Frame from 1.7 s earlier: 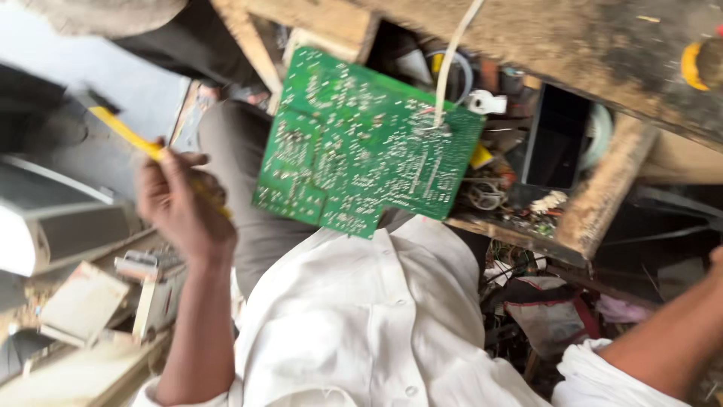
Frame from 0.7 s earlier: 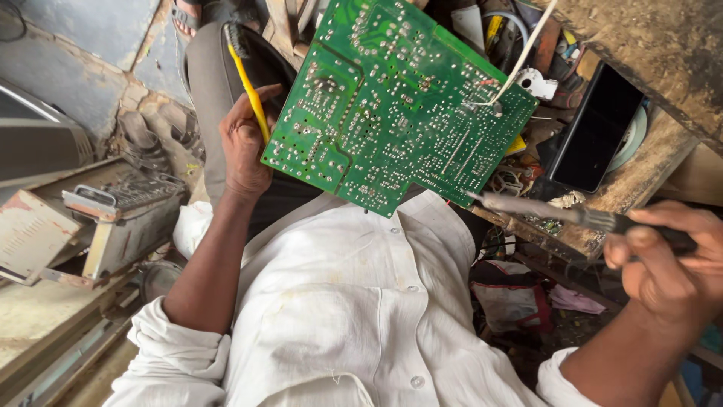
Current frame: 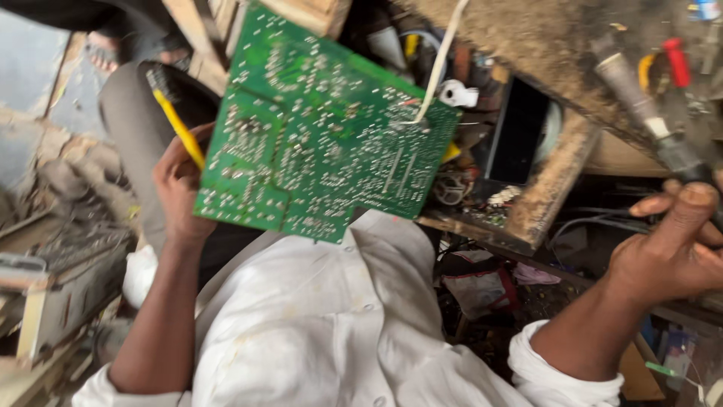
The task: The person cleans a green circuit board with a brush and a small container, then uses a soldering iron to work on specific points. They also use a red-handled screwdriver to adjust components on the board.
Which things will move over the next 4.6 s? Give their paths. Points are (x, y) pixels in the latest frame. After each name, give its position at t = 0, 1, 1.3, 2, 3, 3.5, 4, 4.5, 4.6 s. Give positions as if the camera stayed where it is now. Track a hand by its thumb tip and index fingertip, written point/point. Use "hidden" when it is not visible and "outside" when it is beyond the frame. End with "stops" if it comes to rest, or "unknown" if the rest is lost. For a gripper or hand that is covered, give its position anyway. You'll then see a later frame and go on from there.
green circuit board: (319, 127) (313, 49) (272, 11) outside outside outside outside outside outside
yellow toothbrush: (179, 124) (176, 40) (139, 1) outside outside outside outside outside outside
soldering iron: (661, 136) (486, 127) (441, 90) (422, 15) outside outside outside outside outside
left hand: (211, 156)/(213, 129) (166, 81)/(211, 55) (126, 50)/(181, 25) outside outside outside outside outside outside
right hand: (694, 195)/(693, 186) (527, 120)/(531, 113) (478, 80)/(483, 72) (450, 1)/outside outside outside outside outside outside

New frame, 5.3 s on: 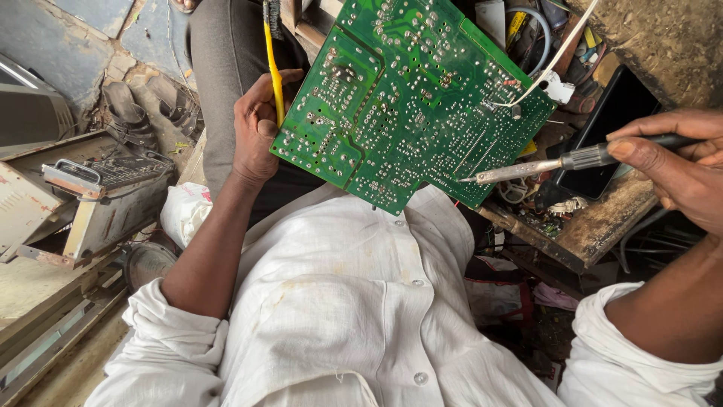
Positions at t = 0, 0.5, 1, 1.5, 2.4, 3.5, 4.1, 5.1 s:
green circuit board: (407, 99) (394, 96) (390, 132) (390, 145) (323, 118) (320, 141) (318, 145) (311, 164)
yellow toothbrush: (273, 66) (260, 61) (252, 100) (252, 113) (171, 81) (166, 105) (162, 109) (154, 130)
soldering iron: (571, 161) (584, 181) (551, 218) (552, 226) (509, 203) (497, 219) (513, 232) (492, 241)
left hand: (263, 129)/(302, 72) (249, 120)/(292, 69) (240, 165)/(284, 104) (236, 176)/(281, 109) (149, 147)/(222, 84) (139, 177)/(217, 105) (140, 181)/(214, 108) (130, 207)/(207, 126)
right hand: (619, 141)/(619, 135) (655, 184)/(647, 173) (606, 223)/(608, 217) (602, 225)/(607, 216) (563, 203)/(567, 196) (543, 217)/(553, 207) (566, 236)/(569, 232) (539, 239)/(549, 234)

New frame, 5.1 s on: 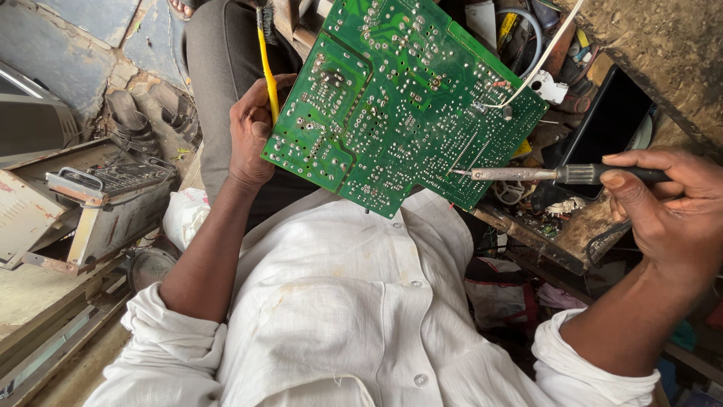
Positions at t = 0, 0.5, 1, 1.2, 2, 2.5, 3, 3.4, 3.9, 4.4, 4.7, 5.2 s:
green circuit board: (399, 103) (400, 109) (418, 116) (418, 118) (430, 106) (429, 105) (426, 107) (424, 106) (423, 108) (417, 113) (417, 115) (408, 108)
yellow toothbrush: (267, 69) (266, 75) (285, 83) (285, 85) (301, 72) (300, 71) (298, 73) (296, 71) (295, 74) (286, 79) (286, 81) (279, 72)
soldering iron: (559, 174) (563, 187) (577, 194) (577, 195) (583, 182) (588, 184) (583, 184) (580, 179) (590, 188) (576, 193) (576, 193) (570, 179)
left hand: (258, 129)/(296, 76) (259, 139)/(297, 81) (280, 147)/(312, 89) (279, 148)/(312, 90) (298, 135)/(325, 81) (296, 130)/(324, 79) (295, 135)/(323, 81) (291, 132)/(322, 79) (290, 136)/(320, 81) (281, 143)/(314, 87) (280, 144)/(312, 89) (273, 135)/(306, 80)
right hand: (608, 166)/(617, 161) (614, 184)/(620, 179) (630, 195)/(634, 190) (629, 194)/(635, 187) (632, 180)/(639, 172) (644, 184)/(649, 180) (634, 181)/(642, 176) (629, 175)/(641, 166) (644, 188)/(649, 184) (629, 191)/(637, 187) (628, 193)/(637, 187) (620, 177)/(631, 170)

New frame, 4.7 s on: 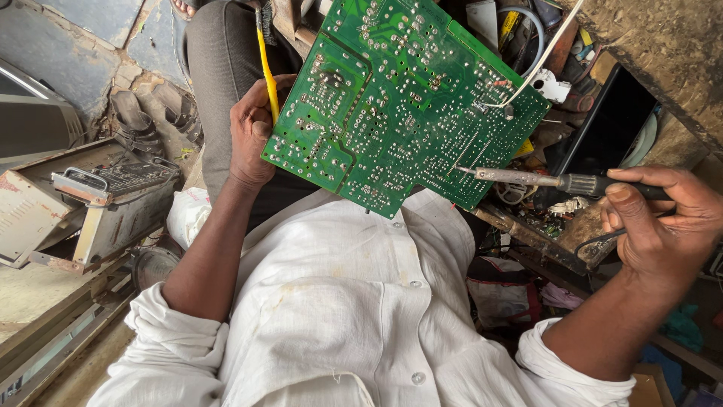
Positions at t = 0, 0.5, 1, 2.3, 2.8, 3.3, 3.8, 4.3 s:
green circuit board: (400, 103) (391, 96) (387, 92) (388, 95) (389, 96) (392, 102) (392, 107) (391, 87)
yellow toothbrush: (267, 69) (260, 60) (254, 57) (254, 58) (254, 60) (257, 66) (257, 70) (258, 49)
soldering iron: (563, 182) (556, 167) (553, 173) (550, 173) (550, 180) (558, 188) (557, 192) (552, 164)
left hand: (259, 130)/(297, 79) (251, 121)/(291, 70) (245, 117)/(286, 66) (245, 120)/(288, 71) (244, 121)/(288, 69) (247, 127)/(289, 75) (247, 134)/(289, 78) (249, 108)/(290, 62)
right hand: (614, 180)/(623, 175) (606, 165)/(617, 157) (606, 169)/(614, 163) (597, 172)/(608, 165) (601, 178)/(607, 171) (610, 189)/(615, 187) (608, 190)/(614, 185) (600, 161)/(609, 154)

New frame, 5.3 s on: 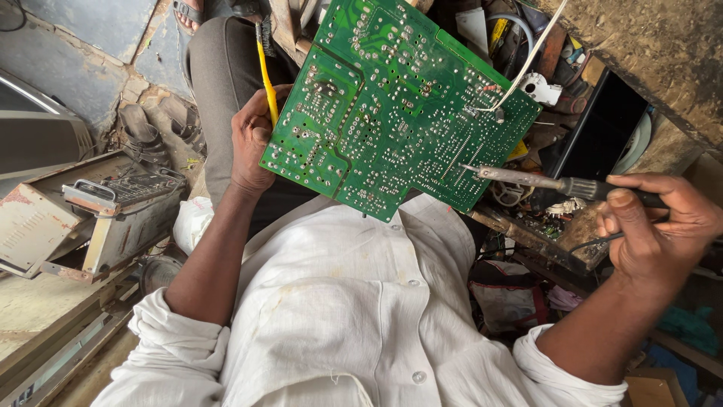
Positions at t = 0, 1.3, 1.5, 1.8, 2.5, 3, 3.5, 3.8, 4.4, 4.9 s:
green circuit board: (394, 110) (388, 104) (387, 104) (387, 104) (386, 110) (386, 115) (383, 120) (382, 123) (378, 124) (376, 124)
yellow toothbrush: (267, 79) (258, 71) (257, 70) (257, 70) (255, 78) (254, 82) (249, 88) (248, 91) stops
soldering iron: (563, 185) (548, 180) (557, 180) (552, 183) (547, 186) (548, 188) (554, 201) (549, 202) (544, 199) (540, 200)
left hand: (259, 138)/(296, 85) (251, 128)/(291, 80) (249, 128)/(289, 79) (247, 128)/(289, 80) (248, 139)/(288, 90) (247, 145)/(286, 94) (242, 152)/(282, 98) (243, 150)/(281, 99) (239, 155)/(279, 101) (236, 158)/(278, 102)
right hand: (618, 185)/(618, 186) (596, 175)/(599, 174) (609, 181)/(610, 178) (602, 181)/(606, 178) (596, 185)/(600, 180) (593, 187)/(600, 178) (608, 204)/(606, 203) (600, 202)/(599, 204) (592, 201)/(600, 192) (588, 200)/(593, 195)

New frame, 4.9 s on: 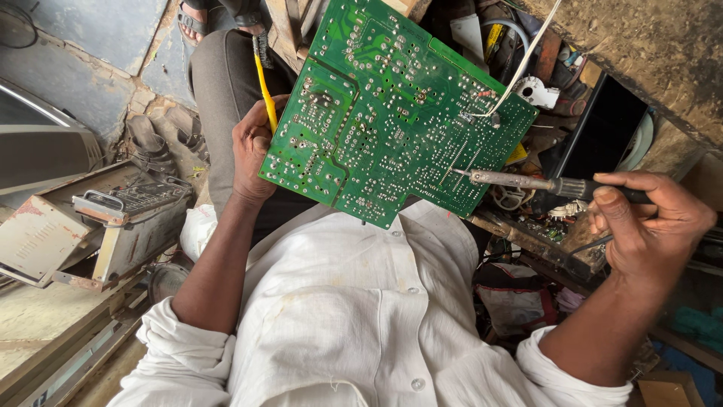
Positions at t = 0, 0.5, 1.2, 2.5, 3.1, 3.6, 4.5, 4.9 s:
left hand: (259, 148)/(295, 97) (261, 145)/(294, 97) (258, 144)/(291, 96) (259, 140)/(292, 95) (259, 138)/(292, 93) (265, 123)/(293, 91) (264, 139)/(293, 98) (259, 139)/(292, 93)
right hand: (601, 183)/(606, 178) (618, 187)/(616, 188) (601, 183)/(606, 179) (605, 188)/(602, 193) (595, 177)/(605, 169) (594, 180)/(596, 182) (603, 188)/(602, 193) (598, 174)/(606, 168)

